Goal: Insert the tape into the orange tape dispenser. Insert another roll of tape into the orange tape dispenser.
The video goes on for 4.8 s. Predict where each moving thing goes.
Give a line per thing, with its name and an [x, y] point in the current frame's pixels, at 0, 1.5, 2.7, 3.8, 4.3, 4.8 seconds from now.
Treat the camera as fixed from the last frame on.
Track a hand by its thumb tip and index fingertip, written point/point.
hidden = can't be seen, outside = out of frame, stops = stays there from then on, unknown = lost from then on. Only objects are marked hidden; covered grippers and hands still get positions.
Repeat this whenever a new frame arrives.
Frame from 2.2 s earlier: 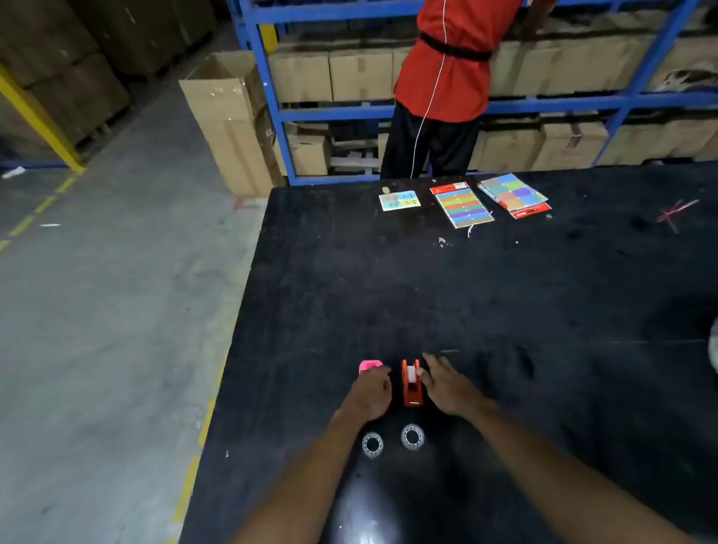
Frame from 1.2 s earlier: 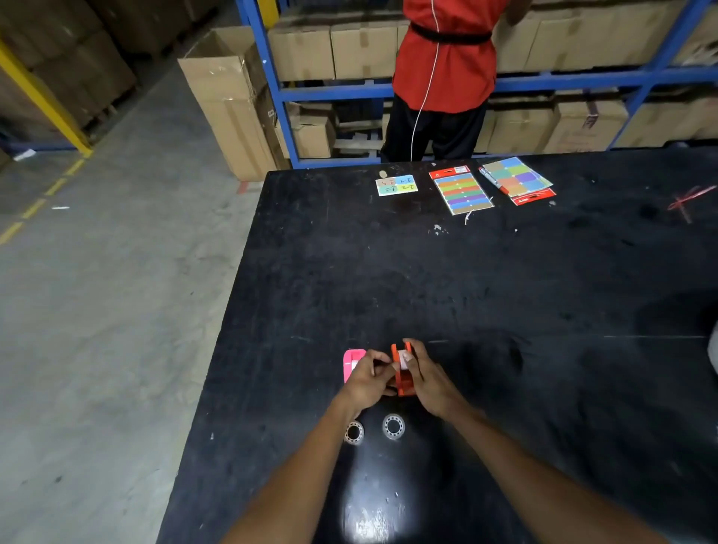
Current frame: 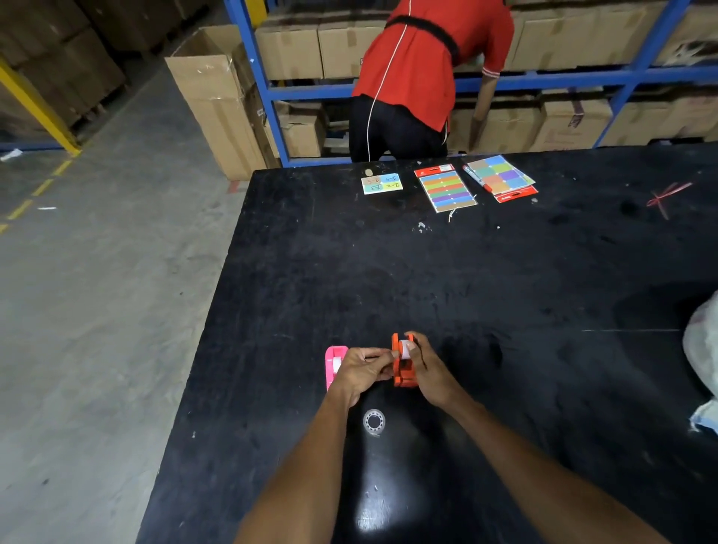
orange tape dispenser body: [405, 361] [435, 382] [461, 392] [426, 419] [409, 410] [410, 399]
orange dispenser side cover: [396, 359] [382, 375] [379, 380] stops
small clear tape roll: [374, 422] [374, 422] [374, 422] [383, 422] [393, 412] [396, 392]
small clear tape roll: [405, 350] [430, 370] [423, 422] stops
left hand: [398, 355]/[398, 357] [391, 368]/[364, 364] [416, 428]/[411, 406] [385, 434]/[379, 411] [402, 428]/[394, 407] [401, 394]/[400, 388]
right hand: [408, 343]/[401, 338] [436, 361]/[429, 352] [468, 368]/[460, 353] [425, 401]/[420, 380] [407, 398]/[401, 375] [413, 382]/[402, 364]

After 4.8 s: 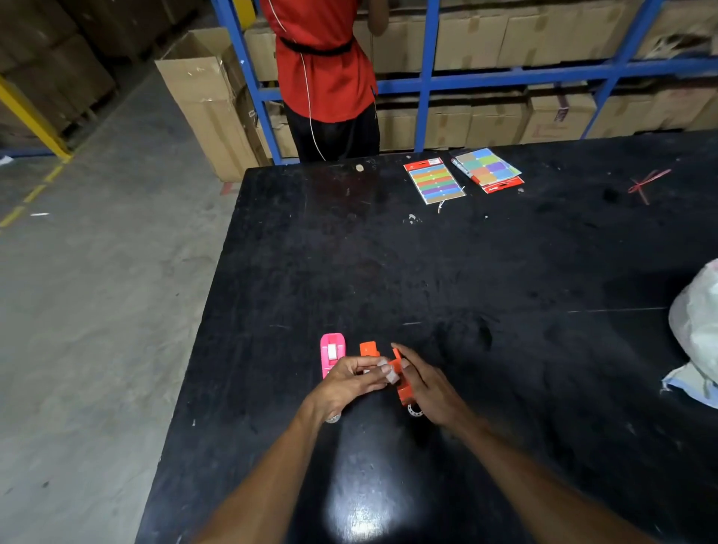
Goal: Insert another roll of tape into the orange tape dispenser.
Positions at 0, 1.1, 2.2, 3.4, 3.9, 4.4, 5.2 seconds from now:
orange tape dispenser body: [402, 377] [411, 363] [409, 346] [386, 351] [381, 348] [379, 353] [367, 349]
orange dispenser side cover: [369, 351] [377, 351] [392, 343] [375, 349] [372, 346] [370, 350] [358, 348]
small clear tape roll: [388, 371] [408, 350] [406, 333] [383, 338] [378, 336] [377, 339] [367, 337]
left hand: [392, 371]/[392, 367] [378, 360]/[369, 349] [398, 340]/[393, 333] [378, 348]/[379, 338] [373, 344]/[375, 336] [373, 345]/[377, 334] [362, 342]/[368, 333]
right hand: [405, 361]/[394, 345] [417, 351]/[407, 336] [413, 332]/[402, 319] [387, 331]/[379, 322] [389, 333]/[378, 314] [379, 347]/[373, 326] [377, 360]/[381, 361]

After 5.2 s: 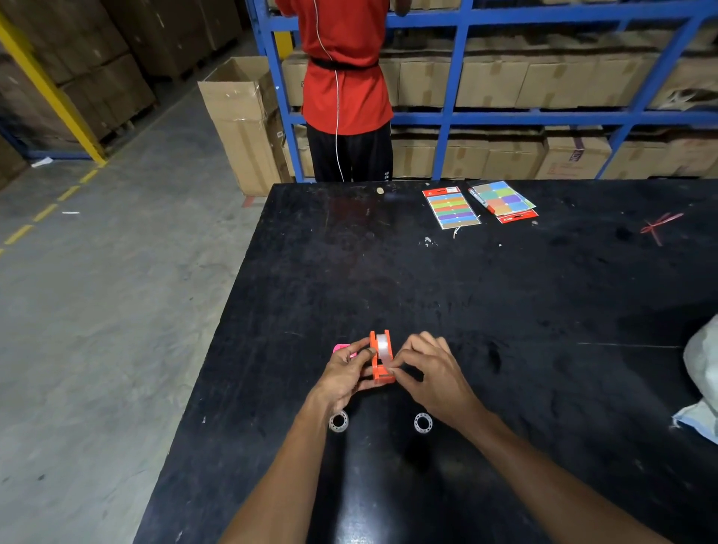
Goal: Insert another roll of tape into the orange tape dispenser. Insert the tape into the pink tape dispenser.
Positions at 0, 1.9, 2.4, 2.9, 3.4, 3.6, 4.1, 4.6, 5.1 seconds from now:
orange tape dispenser body: [381, 358] [392, 368] stops
orange dispenser side cover: [374, 356] [385, 367] [384, 367] [384, 365] stops
pink tape dispenser: [342, 352] [342, 352] [342, 352] [342, 352] [342, 352] [342, 352] [339, 371] [334, 368] [338, 363]
small clear tape roll: [383, 347] [392, 359] stops
right hand: [391, 369]/[394, 370] [397, 361]/[394, 353] [398, 363]/[394, 356] [407, 363]/[401, 368] [414, 358]/[408, 366] [413, 357]/[412, 368] [399, 367]/[390, 377] [368, 377]/[365, 374] [348, 369]/[345, 356]

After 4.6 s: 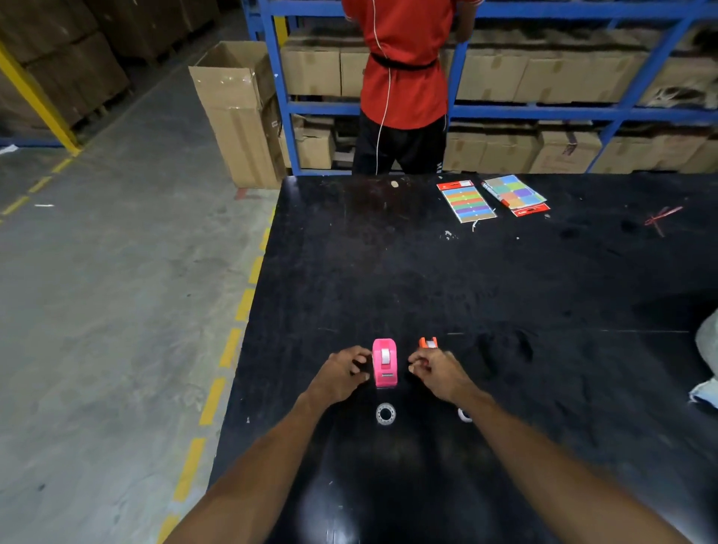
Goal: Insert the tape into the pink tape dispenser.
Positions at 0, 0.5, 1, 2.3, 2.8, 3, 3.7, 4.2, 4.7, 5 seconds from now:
small clear tape roll: [385, 414] [385, 414] [385, 414] [385, 414] [384, 407] [382, 386] [381, 375] [383, 371] [386, 372] [389, 369]
small clear tape roll: [385, 357] [385, 352] [386, 351] [414, 414] stops
left hand: [365, 378]/[370, 356] [386, 386]/[375, 333] [385, 384]/[377, 335] [372, 386]/[373, 381] [363, 383]/[362, 379] [371, 387]/[372, 383] [372, 383]/[376, 378] [373, 379]/[381, 377] [380, 380]/[382, 378] [382, 373]/[382, 373]
right hand: [419, 370]/[415, 367] [393, 363]/[386, 350] [392, 362]/[388, 357] [419, 428]/[416, 402] [390, 417]/[382, 397] [382, 398]/[382, 380] [379, 391]/[379, 366] [380, 384]/[382, 368] [382, 384]/[384, 372] [388, 382]/[387, 369]

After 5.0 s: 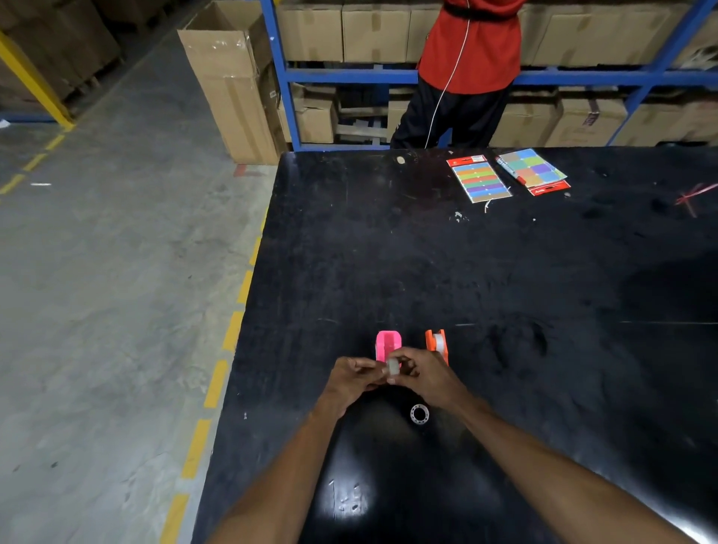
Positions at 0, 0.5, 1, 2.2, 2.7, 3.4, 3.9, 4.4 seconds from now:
small clear tape roll: [393, 367] [391, 345] [391, 346] [390, 348] [390, 348] [390, 348] [390, 348] hidden
small clear tape roll: [476, 409] [476, 409] [476, 409] [476, 409] [476, 409] [473, 412] [413, 391] [357, 357]
small clear tape roll: [420, 414] [420, 414] [420, 414] hidden hidden [421, 415] [369, 382] [333, 360]
left hand: [385, 373]/[385, 371] [373, 356]/[380, 325] [373, 360]/[379, 331] [376, 357]/[381, 330] [377, 354]/[378, 327] [427, 433]/[433, 397] [373, 387]/[372, 376] [325, 366]/[330, 350]
right hand: [392, 382]/[390, 369] [387, 355]/[390, 341] [386, 356]/[388, 342] [393, 380]/[391, 379] [396, 392]/[392, 384] [476, 424]/[470, 396] [421, 400]/[414, 382] [363, 362]/[360, 348]

